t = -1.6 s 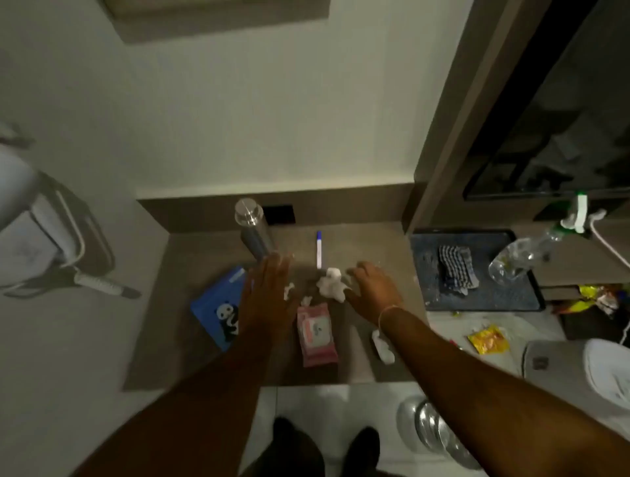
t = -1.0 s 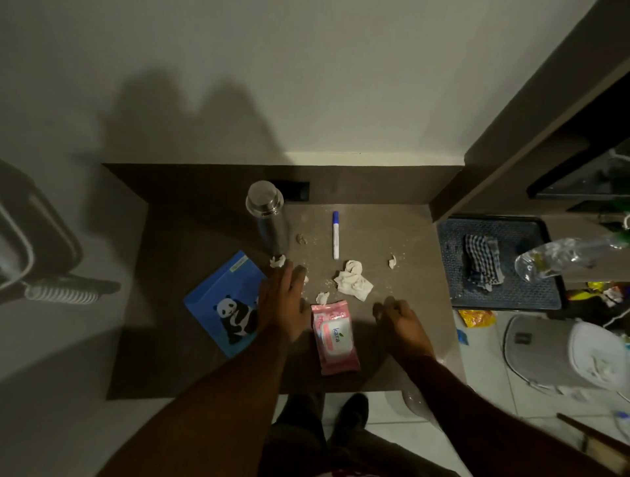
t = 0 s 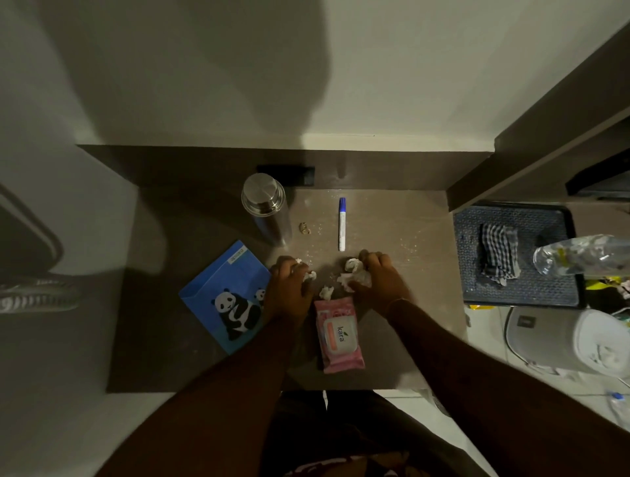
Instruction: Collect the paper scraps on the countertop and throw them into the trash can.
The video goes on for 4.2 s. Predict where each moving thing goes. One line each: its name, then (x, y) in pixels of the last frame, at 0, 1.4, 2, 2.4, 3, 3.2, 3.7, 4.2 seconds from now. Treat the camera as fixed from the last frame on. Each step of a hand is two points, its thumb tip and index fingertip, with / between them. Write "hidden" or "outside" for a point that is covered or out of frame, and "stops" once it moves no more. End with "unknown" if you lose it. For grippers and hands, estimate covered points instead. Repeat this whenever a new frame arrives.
crumpled white paper scraps: (351, 275) (308, 228) (321, 235) (381, 279) (471, 381) (505, 427) hidden hidden
left hand: (312, 282)/(306, 269) (297, 280)/(299, 281) (288, 274)/(291, 277) (378, 270)/(380, 254) (471, 370)/(466, 359) (508, 424)/(504, 401) (462, 451)/(469, 428) (459, 436)/(475, 414)
right hand: (348, 286)/(362, 259) (305, 240)/(305, 220) (309, 240)/(313, 234) (375, 262)/(356, 257) (463, 357)/(464, 355) (496, 397)/(493, 401) (496, 413)/(484, 414) (508, 401)/(502, 397)

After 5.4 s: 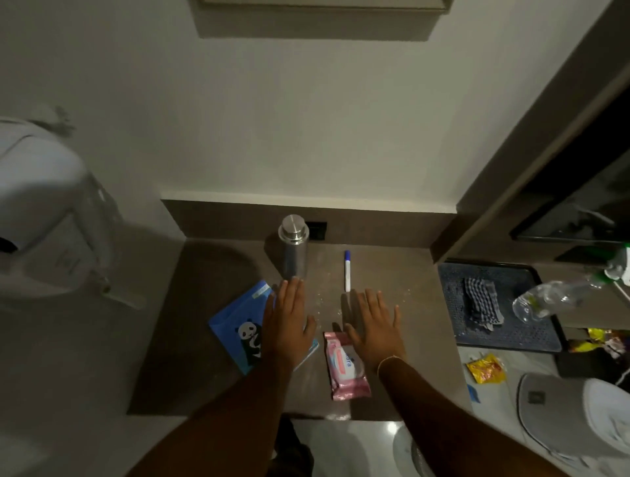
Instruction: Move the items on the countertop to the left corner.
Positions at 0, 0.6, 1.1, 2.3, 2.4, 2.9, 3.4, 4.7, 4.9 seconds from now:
blue panda notebook: (252, 327) (263, 330) (248, 339) (193, 360) (191, 361) (187, 358) stops
pink wet wipes pack: (345, 365) (340, 363) (319, 331) (195, 288) (194, 289) (204, 291) stops
steel flask: (294, 247) (294, 247) (294, 247) (294, 247) (294, 247) (294, 247) (292, 250) (178, 231) (178, 231)
white marker with blue cap: (348, 270) (348, 270) (348, 270) (348, 270) (348, 270) (348, 270) (346, 266) (209, 345) (200, 347)
left hand: (311, 313)/(298, 281) (257, 337)/(234, 351) (223, 352)/(210, 342) (229, 360)/(197, 330) (228, 359)/(197, 329) (246, 291)/(221, 273) (306, 266)/(282, 252) (193, 325)/(180, 313) (209, 325)/(197, 313)
right hand: (347, 321)/(362, 290) (321, 370)/(346, 329) (312, 357)/(323, 316) (192, 300)/(200, 274) (193, 303)/(200, 278) (251, 306)/(258, 290) (335, 274)/(350, 270) (210, 352)/(219, 348) (220, 335)/(227, 340)

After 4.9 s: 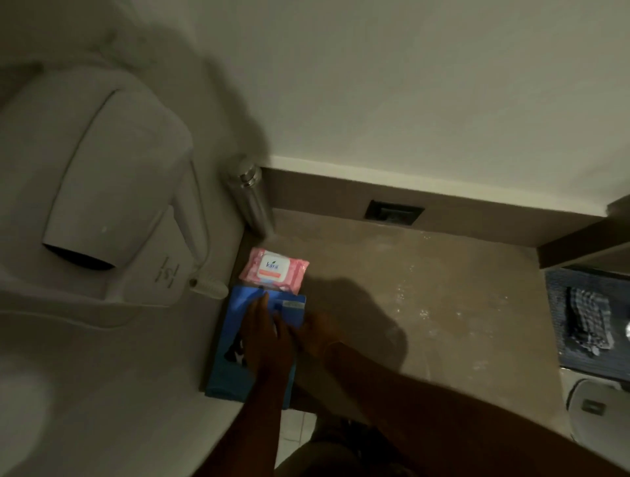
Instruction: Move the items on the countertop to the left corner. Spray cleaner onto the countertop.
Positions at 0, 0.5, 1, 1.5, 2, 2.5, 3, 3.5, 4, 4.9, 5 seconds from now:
left hand: (284, 316)/(271, 299) (404, 320)/(388, 294) (481, 370)/(453, 335) (497, 377)/(474, 339) (466, 388)/(444, 351) (403, 371)/(386, 348) (339, 355)/(335, 356) (346, 341)/(353, 330) (401, 352)/(389, 344) (424, 335)/(404, 333) (436, 329)/(418, 330)
right hand: (295, 327)/(299, 331) (416, 315)/(429, 281) (629, 349)/outside outside outside outside (581, 445)/(587, 475) outside outside outside outside

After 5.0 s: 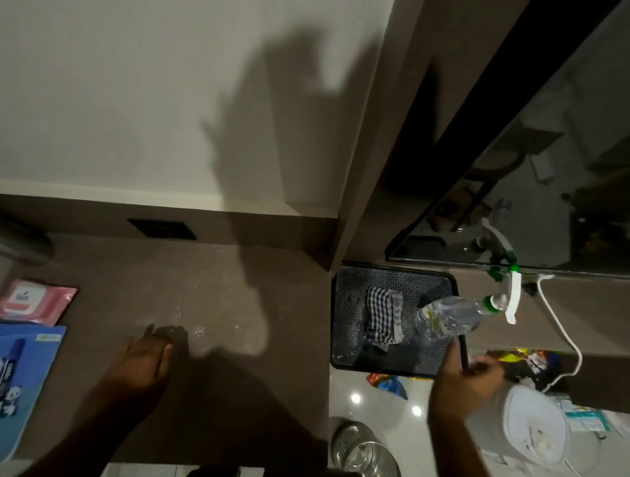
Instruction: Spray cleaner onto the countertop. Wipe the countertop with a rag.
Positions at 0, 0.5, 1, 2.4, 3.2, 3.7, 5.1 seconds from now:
black and white checkered rag: (384, 317) (384, 305) (338, 351) (138, 308) (151, 281) (117, 293) hidden
left hand: (169, 348)/(171, 349) (155, 376)/(158, 377) (117, 378)/(117, 372) (50, 397)/(44, 367) (55, 397)/(51, 368) (55, 399)/(52, 370) unknown
right hand: (443, 343)/(453, 354) (370, 317)/(387, 307) (318, 372)/(325, 358) (104, 343)/(112, 314) (123, 314)/(123, 285) (84, 316)/(96, 289) unknown

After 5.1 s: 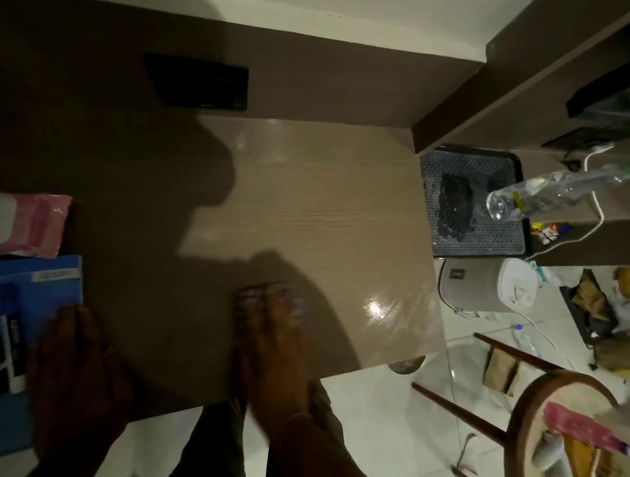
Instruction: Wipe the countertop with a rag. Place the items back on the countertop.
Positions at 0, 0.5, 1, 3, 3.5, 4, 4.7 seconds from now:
blue panda notebook: (20, 329) (20, 329) (20, 329) (20, 329) (20, 329) (20, 329) (10, 351)
black and white checkered rag: hidden hidden (379, 176) hidden hidden (471, 191) hidden

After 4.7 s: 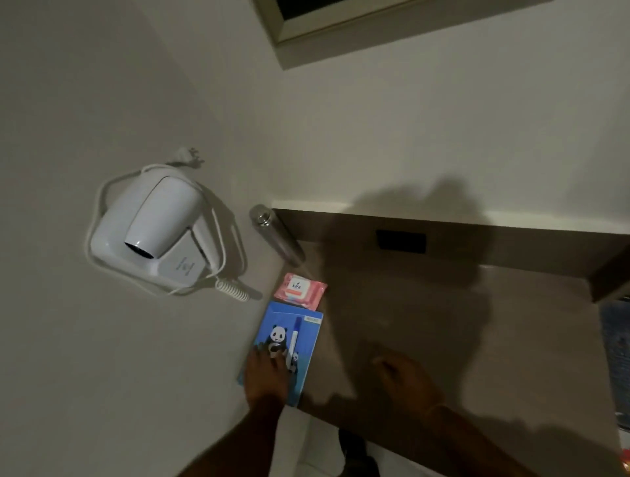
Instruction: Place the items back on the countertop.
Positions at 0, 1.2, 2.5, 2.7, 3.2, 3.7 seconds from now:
blue panda notebook: (283, 349) (352, 334) (401, 296) stops
pink wet wipes pack: (300, 290) (300, 290) (338, 369) (391, 391) (398, 379) (396, 384)
white marker with blue cap: (293, 342) (390, 357) (455, 300) stops
left hand: (278, 355)/(266, 349) (327, 318)/(332, 306) (353, 380)/(345, 345) (394, 424)/(385, 378) (399, 407)/(398, 347) (334, 301)/(297, 282)
right hand: (376, 372)/(371, 362) (384, 334)/(376, 336) (459, 333)/(468, 342) (452, 352)/(462, 361) (442, 352)/(455, 350) (425, 369)/(440, 342)

